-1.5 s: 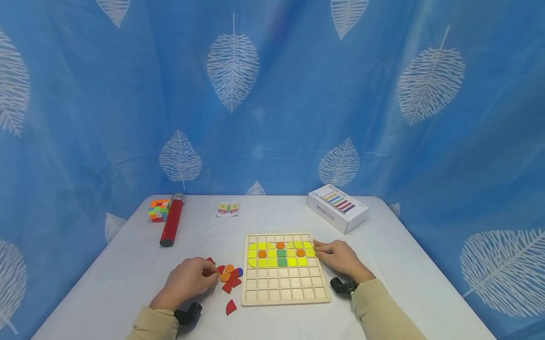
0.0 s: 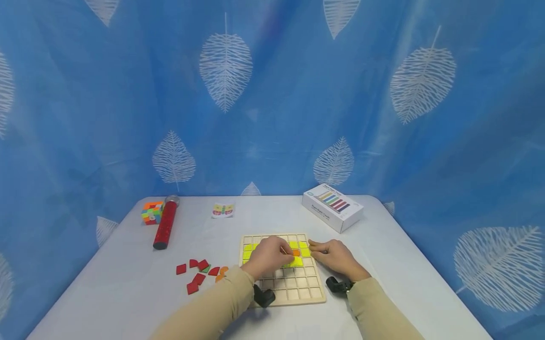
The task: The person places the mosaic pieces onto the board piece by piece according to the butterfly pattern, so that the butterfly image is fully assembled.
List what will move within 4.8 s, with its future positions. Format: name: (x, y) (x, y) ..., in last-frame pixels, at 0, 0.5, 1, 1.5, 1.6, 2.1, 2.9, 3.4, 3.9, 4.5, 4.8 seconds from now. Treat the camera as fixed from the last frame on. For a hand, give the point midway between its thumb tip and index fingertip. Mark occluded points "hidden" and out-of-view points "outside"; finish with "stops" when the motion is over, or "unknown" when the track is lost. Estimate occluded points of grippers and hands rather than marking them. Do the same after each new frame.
yellow quarter-circle tile: (292, 262) (307, 262) stops
red quarter-circle tile: (193, 263) (193, 263) (193, 263) (193, 263) (193, 263) (193, 263) (193, 263) (193, 261) (224, 259) (246, 273) (245, 274)
left hand: (293, 261) (307, 261) (310, 264) (310, 264) (309, 264) (296, 257) (195, 265) (193, 266) (222, 261) (247, 275) (248, 276)

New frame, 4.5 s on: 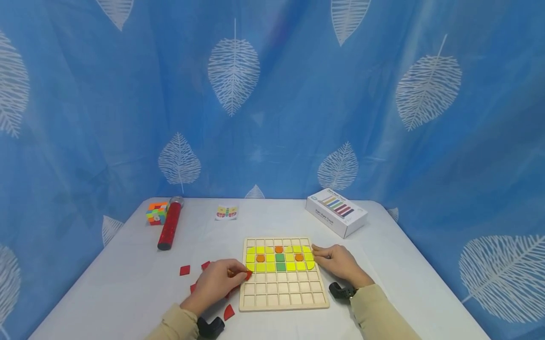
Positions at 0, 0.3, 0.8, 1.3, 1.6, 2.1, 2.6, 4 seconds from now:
red square tile: (185, 270) (185, 270) (185, 270) (185, 270) (185, 270) (185, 268) (202, 257) (259, 277)
left hand: (250, 277) (250, 278) (250, 283) (241, 272) (192, 256) (186, 274) (203, 261) (259, 277)

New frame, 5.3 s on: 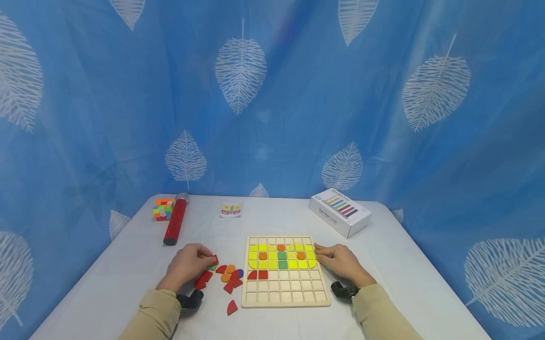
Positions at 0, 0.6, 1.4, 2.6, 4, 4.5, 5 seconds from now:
red square tile: (213, 261) (257, 267) (275, 274) stops
green square tile: (213, 268) (213, 268) (213, 268) (217, 263) (279, 269) (285, 273) (285, 275)
left hand: (214, 261) (258, 265) (277, 274) (213, 268) (278, 269) (284, 274) (286, 276)

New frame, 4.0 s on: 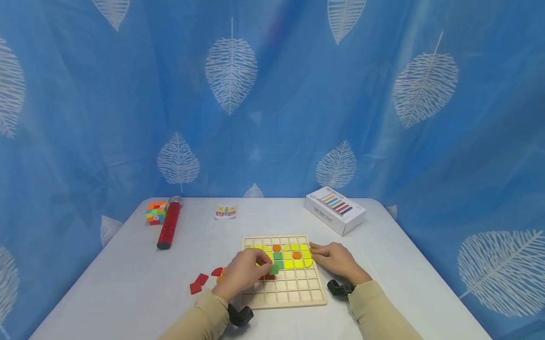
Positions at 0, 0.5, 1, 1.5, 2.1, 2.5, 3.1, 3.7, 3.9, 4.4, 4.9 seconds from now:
red square tile: (202, 279) (202, 279) (202, 279) (202, 279) (207, 275) (209, 269) (227, 255) (279, 261) (287, 265) (291, 274) (291, 275)
left hand: (273, 270) (280, 274) (281, 276) (221, 264) (204, 281) (207, 272) (226, 255) (278, 261) (287, 265) (291, 274) (263, 262)

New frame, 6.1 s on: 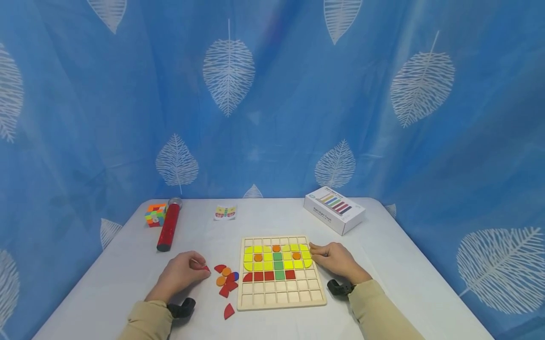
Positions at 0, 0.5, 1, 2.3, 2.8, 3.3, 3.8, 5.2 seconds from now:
red square tile: (205, 269) (205, 269) (213, 267) (300, 272) stops
left hand: (206, 273) (206, 272) (212, 263) (302, 268) (303, 275) (260, 260) (218, 267) (220, 267)

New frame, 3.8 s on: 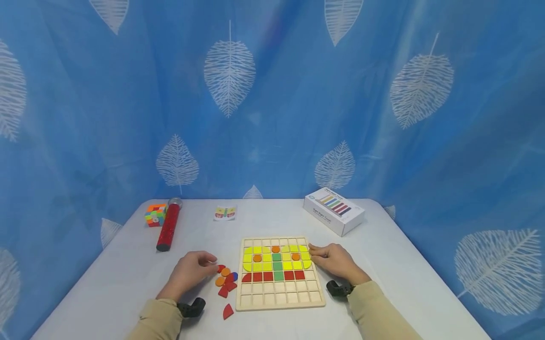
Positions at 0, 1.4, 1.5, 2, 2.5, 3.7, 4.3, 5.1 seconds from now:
red quarter-circle tile: (220, 268) (216, 263) (221, 261) (280, 273) (308, 275) stops
left hand: (218, 267) (220, 267) (225, 266) (284, 277) (313, 280) (316, 283) (314, 277) (313, 276)

